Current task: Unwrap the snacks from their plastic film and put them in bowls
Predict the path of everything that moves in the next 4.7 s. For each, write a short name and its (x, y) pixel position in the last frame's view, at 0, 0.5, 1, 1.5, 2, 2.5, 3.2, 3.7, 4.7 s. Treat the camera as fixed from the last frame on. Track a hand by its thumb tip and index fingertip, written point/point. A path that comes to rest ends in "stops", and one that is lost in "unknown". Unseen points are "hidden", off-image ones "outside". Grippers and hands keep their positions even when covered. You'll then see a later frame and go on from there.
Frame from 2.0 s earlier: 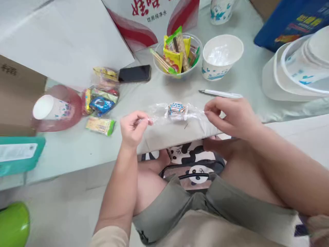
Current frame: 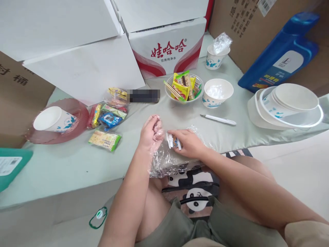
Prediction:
clear plastic film: (176, 152) (182, 143) (185, 140) (180, 143) (176, 135) (182, 131) (182, 129) (181, 129) (182, 127)
bunch of small blue-white and brown snack packets: (174, 141) (216, 109) (185, 82) (187, 86) stops
left hand: (162, 115)/(159, 120) (152, 117)/(151, 120) (161, 113)/(159, 117) (158, 115)/(158, 118) (150, 116)/(151, 118) (149, 106)/(148, 110) (160, 121)/(154, 118) (156, 119)/(145, 115) (149, 112)/(150, 119)
right hand: (174, 147)/(166, 134) (207, 109)/(212, 93) (178, 81)/(173, 70) (189, 121)/(187, 109) (198, 119)/(192, 120) (201, 117)/(203, 109) (205, 116)/(209, 115) (201, 121)/(208, 116) (208, 119)/(214, 120)

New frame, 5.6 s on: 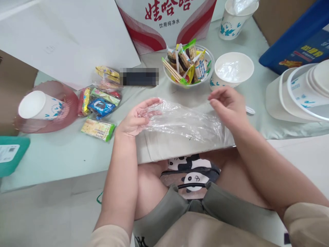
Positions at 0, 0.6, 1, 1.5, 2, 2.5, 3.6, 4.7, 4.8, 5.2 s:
clear plastic film: (182, 122) (184, 114) (186, 117) (182, 122) (185, 131) (185, 120) (191, 121) (230, 77) (266, 60) (225, 74)
left hand: (153, 122)/(157, 101) (160, 103)/(168, 104) (182, 116)/(179, 116) (180, 117)/(180, 113) (169, 107)/(171, 117) (171, 108)/(164, 100) (176, 124)/(177, 118) (192, 110)/(187, 102) (192, 109)/(188, 102) (180, 98)/(167, 88)
right hand: (208, 101)/(210, 98) (188, 111)/(193, 113) (190, 110)/(200, 118) (189, 116)/(191, 114) (202, 119)/(199, 124) (196, 111)/(199, 113) (203, 114)/(203, 114) (234, 92)/(239, 92) (256, 80)/(255, 81) (216, 87)/(216, 85)

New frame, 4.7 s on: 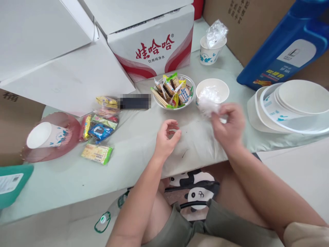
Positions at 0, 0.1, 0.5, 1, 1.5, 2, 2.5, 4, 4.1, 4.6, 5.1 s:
clear plastic film: (208, 103) (234, 89) (210, 94) (229, 86) (255, 62) (237, 62) (231, 66) hidden hidden hidden hidden
bunch of small blue-white and brown snack packets: (177, 91) (177, 91) (177, 91) (197, 70) (223, 48) (218, 31) (220, 13) hidden hidden hidden hidden
clear bowl of snacks: (174, 93) (174, 93) (174, 93) (193, 74) (216, 57) (217, 37) (211, 32) stops
white paper cup with blue print: (212, 94) (212, 94) (212, 94) (223, 93) (238, 76) (231, 75) (229, 76) hidden hidden hidden hidden
pink translucent bowl: (52, 138) (52, 138) (52, 138) (52, 138) (52, 138) (52, 138) (52, 138) (52, 138) (52, 138) (61, 140) (4, 143)
white paper cup with blue print: (46, 136) (46, 136) (46, 136) (46, 136) (46, 136) (46, 136) (46, 136) (46, 136) (46, 136) (58, 137) (37, 123)
left hand: (181, 131)/(176, 124) (180, 130)/(177, 124) (169, 121)/(158, 113) (191, 95)/(180, 83) (218, 69)/(210, 64) (222, 43)/(215, 41) (197, 88)/(192, 95) (113, 135)/(116, 140) (93, 143)/(98, 147) (57, 165)/(57, 171) (35, 184)/(40, 190)
right hand: (214, 115)/(217, 115) (230, 104)/(229, 106) (202, 107)/(202, 105) (215, 106)/(214, 108) (224, 97)/(227, 83) (214, 96)/(215, 86) (214, 100)/(218, 87) (165, 95)/(168, 93) (134, 113)/(129, 112) (72, 153)/(67, 153) (47, 157)/(58, 153)

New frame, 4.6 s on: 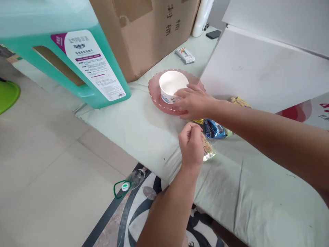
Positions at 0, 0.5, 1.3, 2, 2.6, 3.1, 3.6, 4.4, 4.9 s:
pink translucent bowl: (176, 92) (180, 65) outside outside stops
white paper cup with blue print: (173, 87) (211, 73) outside outside (287, 156) stops
left hand: (199, 127)/(200, 135) (184, 131)/(185, 141) (326, 225)/(323, 203) (291, 170)/(293, 172) (286, 206)/(296, 219) outside outside outside (259, 148)/(257, 155)
right hand: (180, 114)/(174, 109) (213, 117)/(208, 116) outside outside outside unknown

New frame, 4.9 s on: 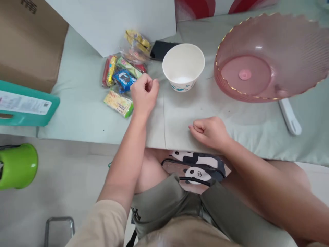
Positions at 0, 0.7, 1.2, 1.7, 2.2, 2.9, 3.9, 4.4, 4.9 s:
clear plastic film: (134, 54) (134, 54) (136, 58) (144, 81) (189, 115) (208, 107) (202, 113) (201, 112) (199, 111)
bunch of small pink and brown snack packets: (135, 55) (135, 55) (136, 57) (146, 83) (189, 113) (209, 107) (205, 115) (204, 114) (201, 113)
white utility knife: (289, 115) (289, 115) (289, 115) (289, 115) (289, 115) (289, 115) outside (211, 120) (259, 135)
left hand: (156, 80)/(152, 88) (156, 82)/(145, 64) (152, 75)/(141, 56) (132, 76)/(115, 62) (184, 104)/(171, 98) (212, 120)/(209, 106) (204, 113)/(194, 100) (201, 110)/(194, 103) (191, 103)/(188, 106)
right hand: (192, 126)/(207, 131) (188, 127)/(197, 137) (190, 130)/(199, 138) (195, 132)/(210, 139) (192, 134)/(192, 120) (204, 112)/(217, 112) (321, 133)/(315, 126) (209, 125)/(212, 138) (258, 140)/(268, 154)

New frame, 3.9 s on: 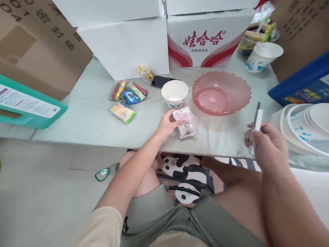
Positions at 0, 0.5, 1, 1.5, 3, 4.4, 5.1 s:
clear plastic film: (185, 122) (184, 121) (183, 121) (188, 128) (181, 142) (175, 134) (185, 139)
bunch of small pink and brown snack packets: (186, 123) (185, 121) (184, 121) (185, 127) (187, 132) (194, 136) (203, 115)
white utility knife: (256, 128) (190, 126) (222, 138) (237, 127) stops
left hand: (185, 121)/(179, 113) (183, 119)/(179, 115) (177, 115)/(175, 117) (183, 130)/(183, 118) (172, 139)/(171, 132) (160, 113)/(160, 119) (165, 113)/(166, 117)
right hand: (248, 131)/(245, 128) (188, 129)/(191, 139) (221, 140)/(230, 151) (202, 133)/(201, 123) (204, 142)/(205, 143) (183, 141)/(187, 128) unknown

